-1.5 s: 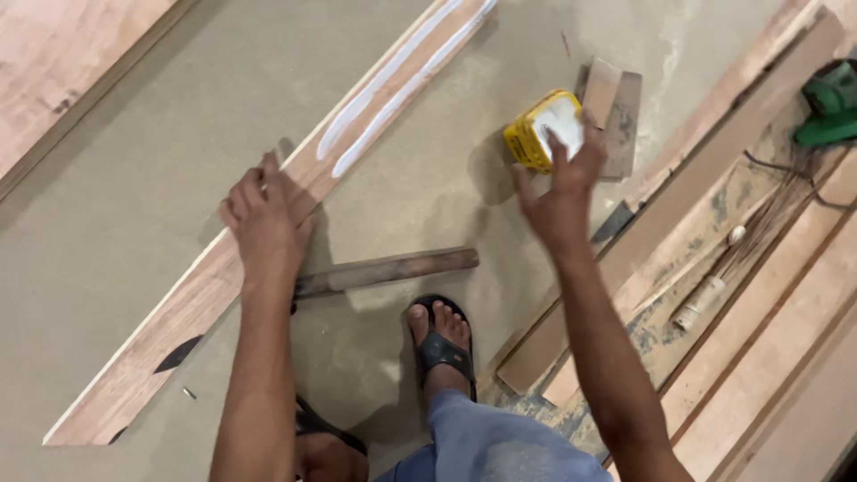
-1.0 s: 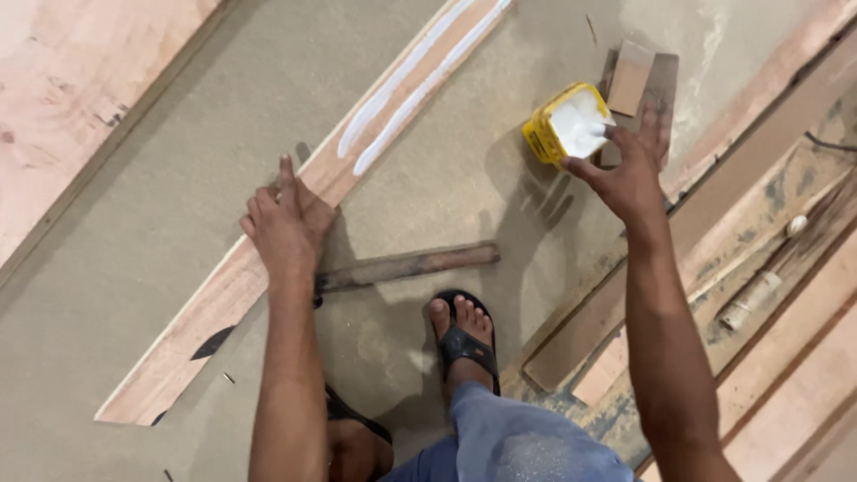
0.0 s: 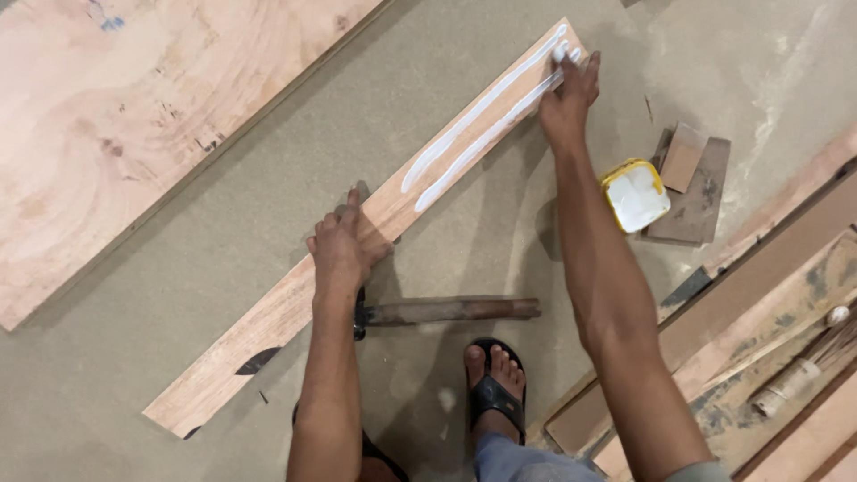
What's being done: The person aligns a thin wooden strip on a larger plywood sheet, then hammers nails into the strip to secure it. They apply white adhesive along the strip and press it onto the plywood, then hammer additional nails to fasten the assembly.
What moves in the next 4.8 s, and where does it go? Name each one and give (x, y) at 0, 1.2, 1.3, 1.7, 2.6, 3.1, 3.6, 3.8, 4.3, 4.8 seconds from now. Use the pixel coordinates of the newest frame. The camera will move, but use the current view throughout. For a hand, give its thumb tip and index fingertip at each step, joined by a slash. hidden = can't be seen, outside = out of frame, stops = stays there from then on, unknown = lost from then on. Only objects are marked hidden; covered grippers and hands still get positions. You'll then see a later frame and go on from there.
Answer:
long thin plywood strip: (375, 220) (400, 189) (405, 179) (445, 143) (423, 161) (423, 161) (446, 152) stops
left hand: (397, 248)/(356, 180) (426, 208)/(383, 142) (434, 204)/(393, 144) (479, 167)/(441, 107) (319, 197)/(314, 185) (228, 286)/(215, 270) (236, 292)/(253, 285) (225, 293)/(247, 286) (239, 307)/(250, 296) (237, 306)/(248, 293)
right hand: (540, 67)/(557, 9) (497, 237)/(499, 188) (515, 242)/(520, 195) (549, 236)/(567, 190) (548, 225)/(573, 177) (593, 231)/(608, 196) (530, 178)/(508, 128) (478, 131)/(492, 77) (458, 128)/(458, 81) (420, 187)/(405, 129)

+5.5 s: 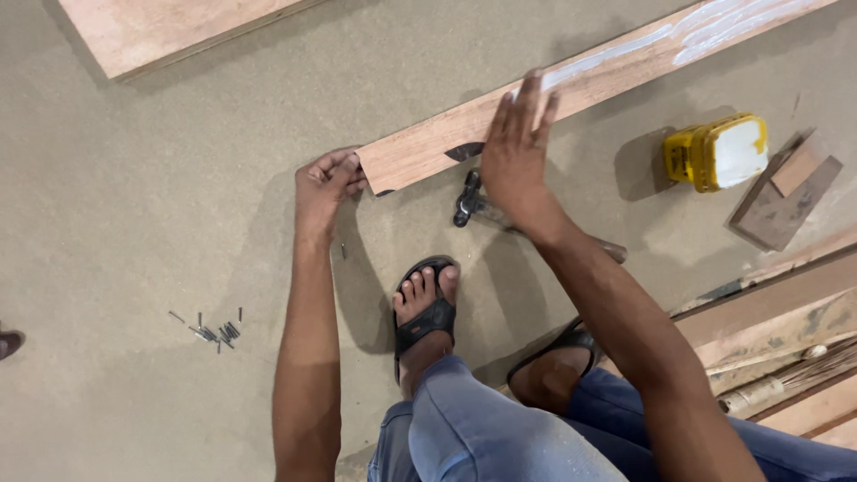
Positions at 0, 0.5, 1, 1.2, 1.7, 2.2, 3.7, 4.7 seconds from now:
long thin plywood strip: (609, 71) (586, 77) (566, 76) (557, 79) (563, 78) (587, 73) (561, 81) (555, 83)
left hand: (359, 145)/(366, 139) (357, 151)/(356, 141) (339, 144)/(339, 136) (338, 145)/(338, 138) (345, 142)/(344, 134) (357, 134)/(355, 125) (347, 140)/(344, 131) (345, 143)/(342, 135)
right hand: (502, 132)/(507, 77) (670, 155)/(728, 123) (656, 200)/(695, 173) (697, 205)/(720, 184) (645, 169)/(690, 118) (626, 83)/(677, 27) (651, 195)/(704, 152) (653, 157)/(700, 108)

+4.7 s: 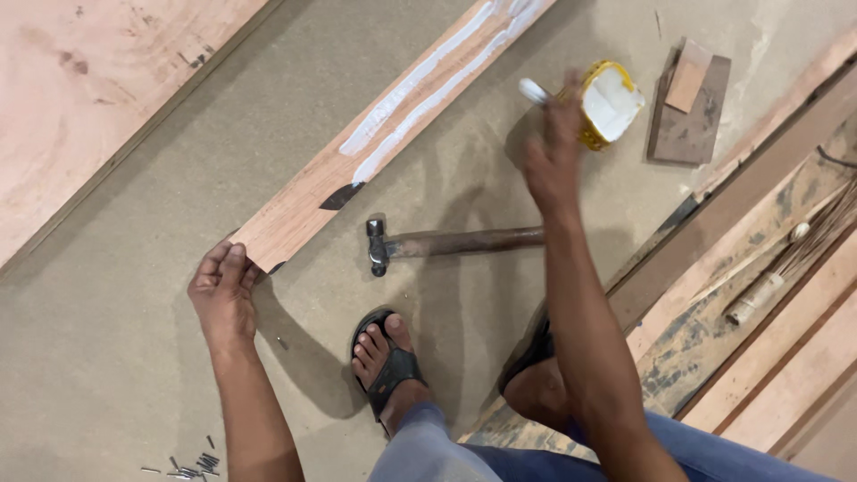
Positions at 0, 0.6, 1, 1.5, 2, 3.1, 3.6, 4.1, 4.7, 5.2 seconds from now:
long thin plywood strip: (422, 94) (433, 79) (432, 81) (444, 73) (427, 87) (442, 70) (438, 67) (429, 77) stops
left hand: (237, 239)/(235, 230) (238, 233)/(239, 223) (242, 234)/(244, 224) (258, 247)/(256, 238) (254, 250)/(252, 236) (245, 252)/(256, 222) (256, 244)/(259, 212) (261, 254)/(260, 212) (261, 254)/(266, 221) (264, 258)/(267, 220)
right hand: (536, 131)/(554, 70) (448, 83)/(456, 16) (411, 162)/(387, 94) (502, 136)/(513, 83) (573, 146)/(607, 107) (377, 201)/(377, 149) (314, 215)/(319, 148) (270, 275)/(243, 204) (353, 198)/(366, 123) (323, 256)/(308, 203)

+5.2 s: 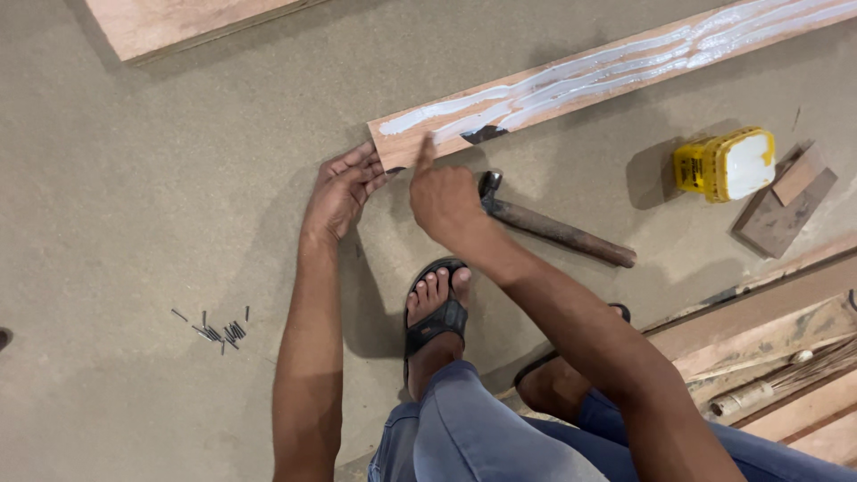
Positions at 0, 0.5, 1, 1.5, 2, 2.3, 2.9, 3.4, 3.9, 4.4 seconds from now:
long thin plywood strip: (627, 66) (594, 82) (589, 85) (616, 71) (626, 63) stops
left hand: (375, 164)/(391, 131) (365, 159)/(379, 141) (356, 163)/(372, 143) (361, 152)/(377, 130) (360, 137)/(386, 125) (363, 139)/(388, 125) (350, 127)/(391, 121) (345, 124)/(390, 124) stops
right hand: (421, 189)/(432, 134) (689, 192)/(734, 170) (676, 211)/(700, 198) (505, 184)/(516, 137) (481, 145)/(514, 86) (446, 152)/(496, 88) (390, 202)/(418, 123) (406, 205)/(400, 150) (407, 185)/(387, 130) (380, 188)/(415, 122)

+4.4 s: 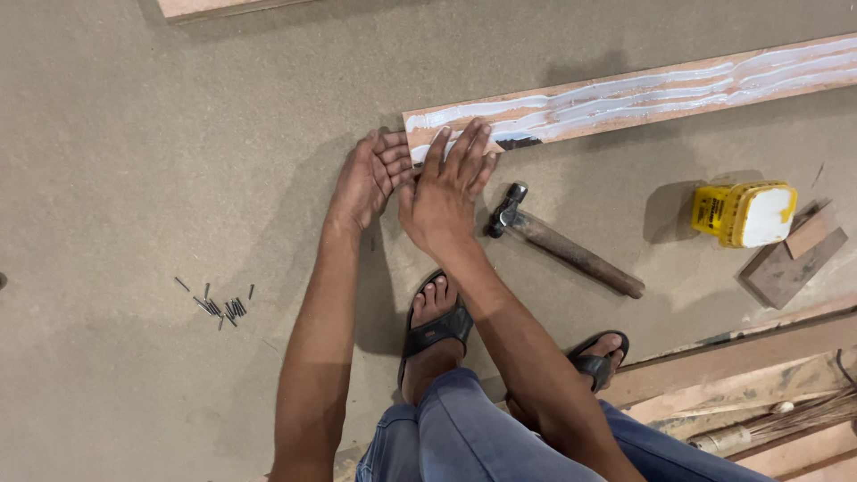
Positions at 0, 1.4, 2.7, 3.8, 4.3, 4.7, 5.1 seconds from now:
long thin plywood strip: (663, 94) (680, 93) stops
left hand: (377, 116)/(422, 126) (337, 84)/(334, 72) (337, 92)/(332, 81) (331, 98)/(326, 88) (331, 100)/(326, 87) (333, 100)/(334, 87) (336, 104)/(334, 94)
right hand: (402, 183)/(447, 122) outside outside unknown

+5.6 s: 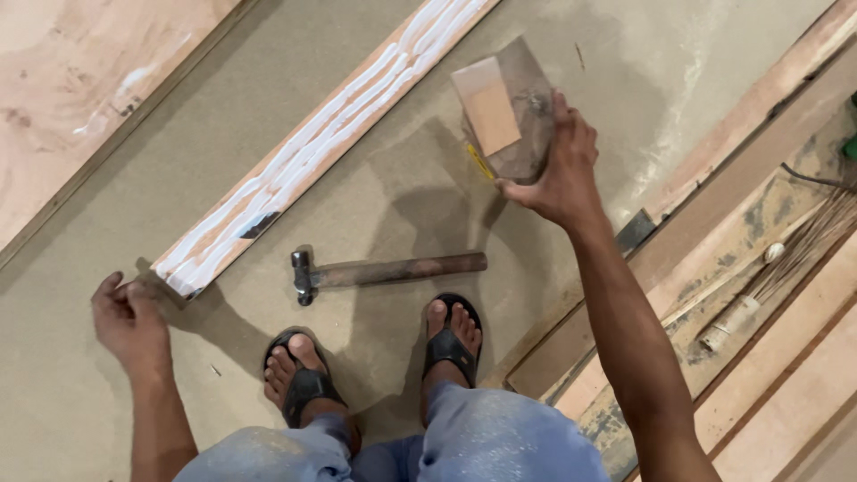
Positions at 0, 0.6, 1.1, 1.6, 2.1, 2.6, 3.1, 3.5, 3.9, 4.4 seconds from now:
long thin plywood strip: (341, 118) (355, 99) (154, 194) (190, 152) (129, 68) (140, 74) (148, 78) (141, 85) (133, 90) (81, 85)
yellow tub of white glue: (482, 155) (547, 116) (526, 116) stops
dark brown rectangular board: (516, 114) (585, 79) stops
small light wood block: (486, 106) (565, 56) (583, 44) stops
left hand: (130, 275)/(116, 265) (230, 298)/(160, 250) outside outside outside outside (7, 301)/outside (7, 301)/outside outside outside
right hand: (504, 189)/(568, 91) (537, 127)/(616, 58) (381, 145)/(386, 63) (298, 95)/(236, 38) (227, 39)/outside (231, 47)/outside (241, 48)/outside (234, 45)/outside (236, 47)/(192, 7) (307, 191)/(288, 158)

